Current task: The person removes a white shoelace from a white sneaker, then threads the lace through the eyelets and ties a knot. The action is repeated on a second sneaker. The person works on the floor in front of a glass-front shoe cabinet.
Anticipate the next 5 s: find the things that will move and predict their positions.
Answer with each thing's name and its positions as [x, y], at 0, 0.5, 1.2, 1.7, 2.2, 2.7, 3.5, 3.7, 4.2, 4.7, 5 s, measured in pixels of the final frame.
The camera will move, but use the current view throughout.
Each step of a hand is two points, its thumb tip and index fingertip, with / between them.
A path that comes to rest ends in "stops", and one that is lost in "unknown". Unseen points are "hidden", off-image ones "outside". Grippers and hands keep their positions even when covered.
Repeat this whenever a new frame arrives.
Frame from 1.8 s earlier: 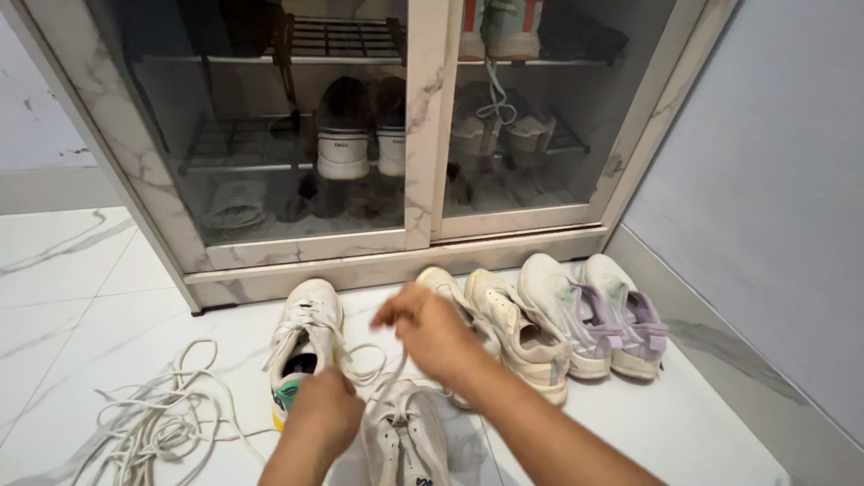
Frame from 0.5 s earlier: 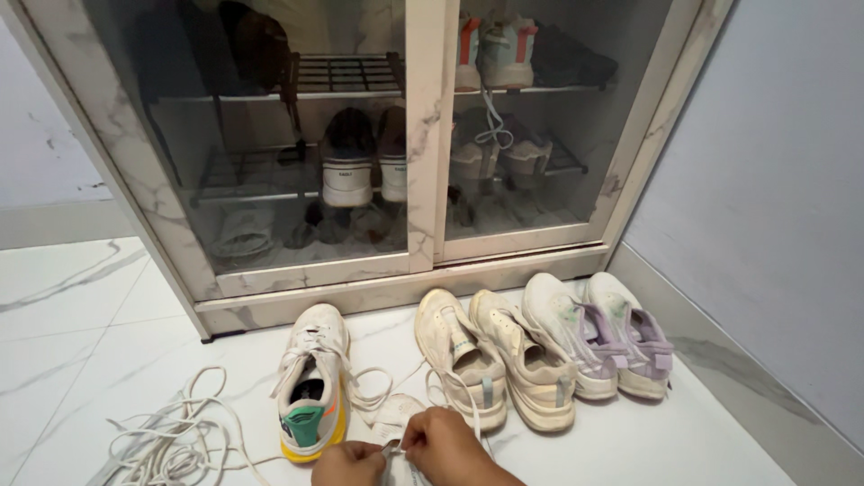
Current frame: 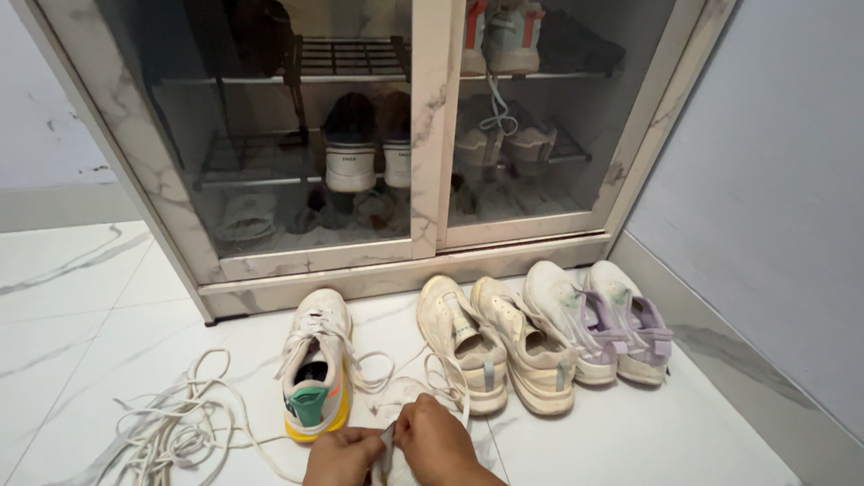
white Hoka sneaker with yellow sole: [397, 450] [408, 479] outside outside [403, 435] [402, 404] [394, 462] [394, 462] [394, 462] [378, 461] [365, 454]
white flat shoelace: [435, 378] [436, 392] [439, 380] [439, 382] [433, 381] [441, 386] [352, 342] [373, 376] [361, 397] [315, 440] [315, 478]
left hand: [376, 443]/[380, 444] [381, 446]/[389, 447] [383, 442]/[389, 441] [387, 439]/[392, 444] [384, 446]/[381, 442] [384, 423]/[378, 427] [267, 340]/[276, 339] [355, 396]/[386, 413] [311, 334]/[337, 344] [255, 353]/[269, 364] [266, 446]/[258, 434]
right hand: [397, 435]/[403, 437] [399, 434]/[407, 438] [405, 434]/[405, 441] [400, 439]/[404, 440] [401, 426]/[405, 427] [402, 417]/[402, 417] [374, 378]/[377, 384] [359, 318]/[360, 331] [369, 356]/[377, 360] [398, 454]/[405, 428] [398, 459]/[406, 430]

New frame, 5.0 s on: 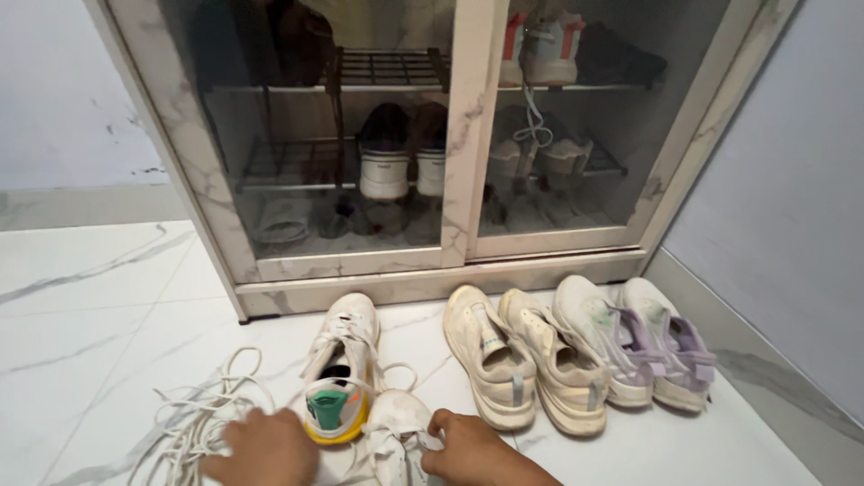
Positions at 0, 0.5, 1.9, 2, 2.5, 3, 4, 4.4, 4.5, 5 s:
white Hoka sneaker with yellow sole: [401, 448] [404, 447] [404, 456] [398, 449] [416, 410] [416, 410] [425, 424] [439, 426] stops
white flat shoelace: [344, 472] [387, 440] [297, 403] [316, 396] [380, 424] [350, 419] [391, 444] [427, 440] stops
left hand: [299, 436]/[291, 425] [380, 468]/[372, 459] [222, 327]/[247, 295] [288, 378]/[320, 352] [347, 444]/[370, 436] [258, 459]/[267, 440] [393, 450]/[399, 444] [426, 460]/[423, 453] [426, 457]/[423, 452] [422, 453]/[418, 448]
right hand: [427, 460]/[435, 433] [428, 449]/[438, 443] [437, 470]/[444, 457] [432, 458]/[422, 424] [403, 429]/[398, 430] [422, 404]/[425, 413] [425, 460]/[437, 442] [452, 456]/[447, 450] stops

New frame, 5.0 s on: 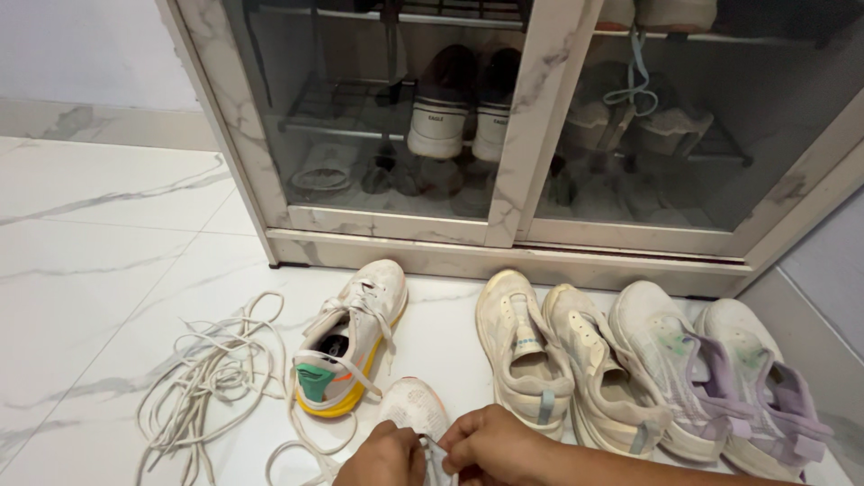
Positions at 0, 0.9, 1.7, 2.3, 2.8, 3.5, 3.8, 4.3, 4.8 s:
white Hoka sneaker with yellow sole: [427, 452] [430, 448] [425, 450] [438, 446] [461, 465] [438, 456] [438, 444] [423, 439] [431, 440]
white flat shoelace: [432, 443] [431, 438] [434, 448] [496, 363] [470, 444] [529, 341] [486, 440] [426, 432] [452, 446]
left hand: [419, 452]/[416, 444] [417, 447]/[414, 439] [423, 449]/[418, 436] [442, 452]/[436, 419] [451, 434]/[446, 416] [435, 463]/[437, 418] [432, 453]/[412, 406] [421, 454]/[424, 412] [405, 461]/[387, 416]
right hand: [447, 467]/[444, 454] [446, 451]/[441, 441] [443, 443]/[438, 444] [577, 293]/[551, 307] [462, 412]/[457, 426] [570, 253]/[576, 290] [463, 403]/[473, 401] [435, 447]/[434, 441] [447, 362]/[456, 373]

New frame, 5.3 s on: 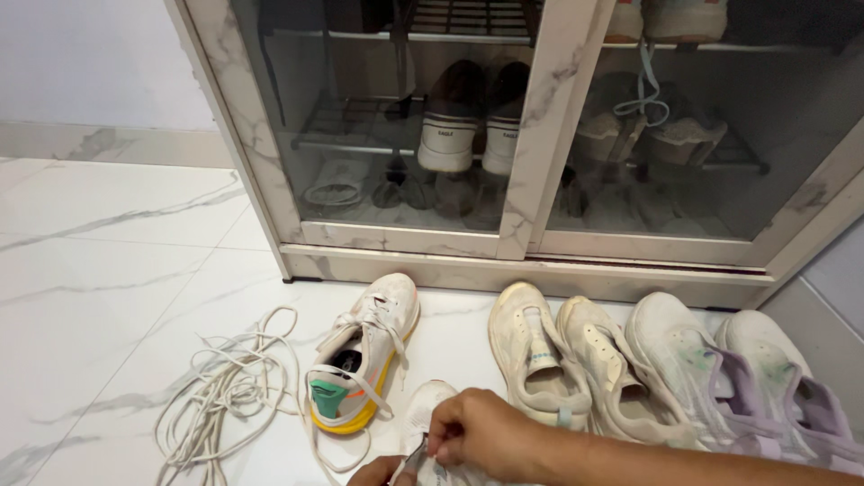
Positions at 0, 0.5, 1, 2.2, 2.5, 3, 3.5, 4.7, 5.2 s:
white Hoka sneaker with yellow sole: [437, 459] [438, 467] [443, 464] outside outside outside [422, 468] outside outside
white flat shoelace: [419, 452] [417, 457] [417, 460] [358, 456] outside outside [332, 479] outside [283, 387]
left hand: [409, 467]/[407, 460] [411, 466]/[413, 462] [411, 468]/[419, 459] [320, 447]/[306, 399] [409, 471]/[421, 461] [264, 461]/[284, 461] [336, 473]/[332, 476] [401, 451]/[402, 465] [123, 289]/[144, 300]
right hand: [441, 456]/[435, 448] [432, 459]/[435, 448] [427, 460]/[435, 445] [403, 436]/[412, 431] [376, 450]/[380, 435] outside/[447, 463] [444, 441]/[450, 438] [442, 478]/[452, 454] [453, 462]/[462, 456]

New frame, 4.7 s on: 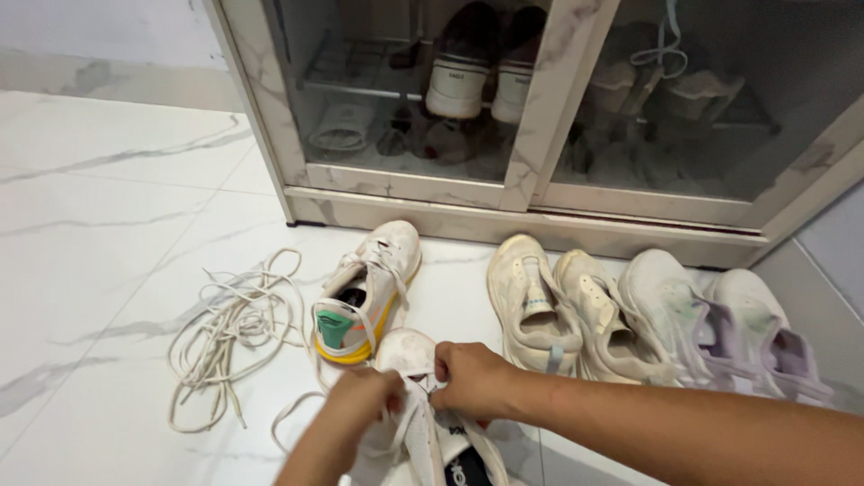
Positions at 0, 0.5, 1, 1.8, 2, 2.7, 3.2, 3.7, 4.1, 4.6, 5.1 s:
white Hoka sneaker with yellow sole: [432, 429] [445, 429] [448, 420] [439, 409] [439, 409] [431, 372] [437, 373] [437, 375] [444, 379] [451, 386] [451, 388]
white flat shoelace: [394, 412] [287, 295] [235, 302] [385, 354] [389, 350] [446, 390] [456, 386] [455, 391] [464, 398] [525, 322] [469, 395]
left hand: [397, 381]/[397, 395] [122, 206]/[145, 217] [69, 203]/[98, 168] [342, 357]/[352, 364] [366, 353]/[362, 318] [438, 403]/[440, 393] [439, 396]/[436, 388] [444, 395]/[436, 382] [447, 396]/[442, 356] [447, 390]/[449, 369] [447, 389]/[446, 367]
right hand: [435, 404]/[445, 384] [446, 391]/[455, 386] [448, 387]/[457, 380] [409, 352]/[405, 359] [397, 345]/[395, 343] [464, 404]/[465, 394] [470, 395]/[464, 387] [466, 384]/[458, 384] [468, 374]/[467, 380] [602, 221]/[584, 232] [469, 382]/[477, 387]

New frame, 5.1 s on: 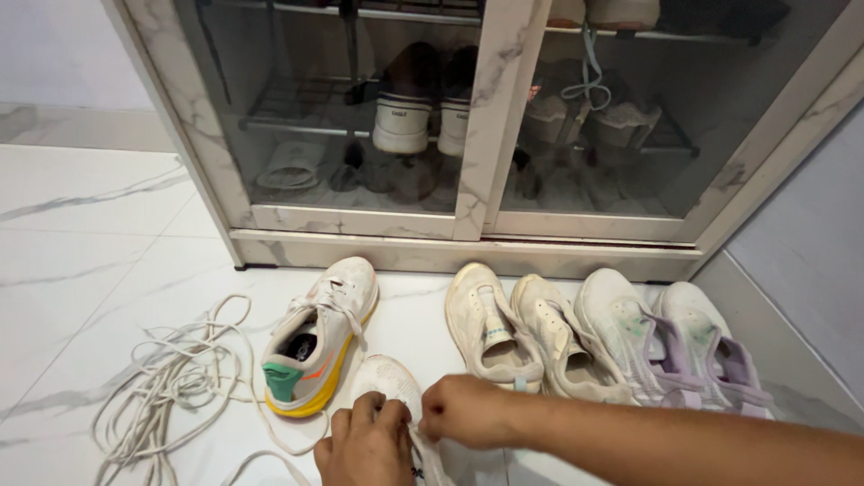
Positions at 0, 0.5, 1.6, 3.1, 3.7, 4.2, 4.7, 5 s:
white Hoka sneaker with yellow sole: [405, 435] [401, 445] outside [378, 439] [385, 444] [394, 463] stops
white flat shoelace: [425, 439] [499, 347] [397, 420] [339, 387] [181, 323] [348, 414] [370, 402] [387, 420]
left hand: [403, 434]/[402, 410] [403, 437]/[401, 415] [390, 405]/[386, 381] [314, 356]/[330, 376] outside [348, 411]/[350, 414] [361, 403]/[358, 402] [369, 425]/[364, 424]
right hand: [424, 425]/[434, 428] [584, 267]/[581, 276] [386, 358]/[379, 341] [360, 410]/[357, 411] [379, 430]/[385, 432] [358, 382]/[347, 393] [375, 390]/[382, 388] [397, 460]/[411, 427]

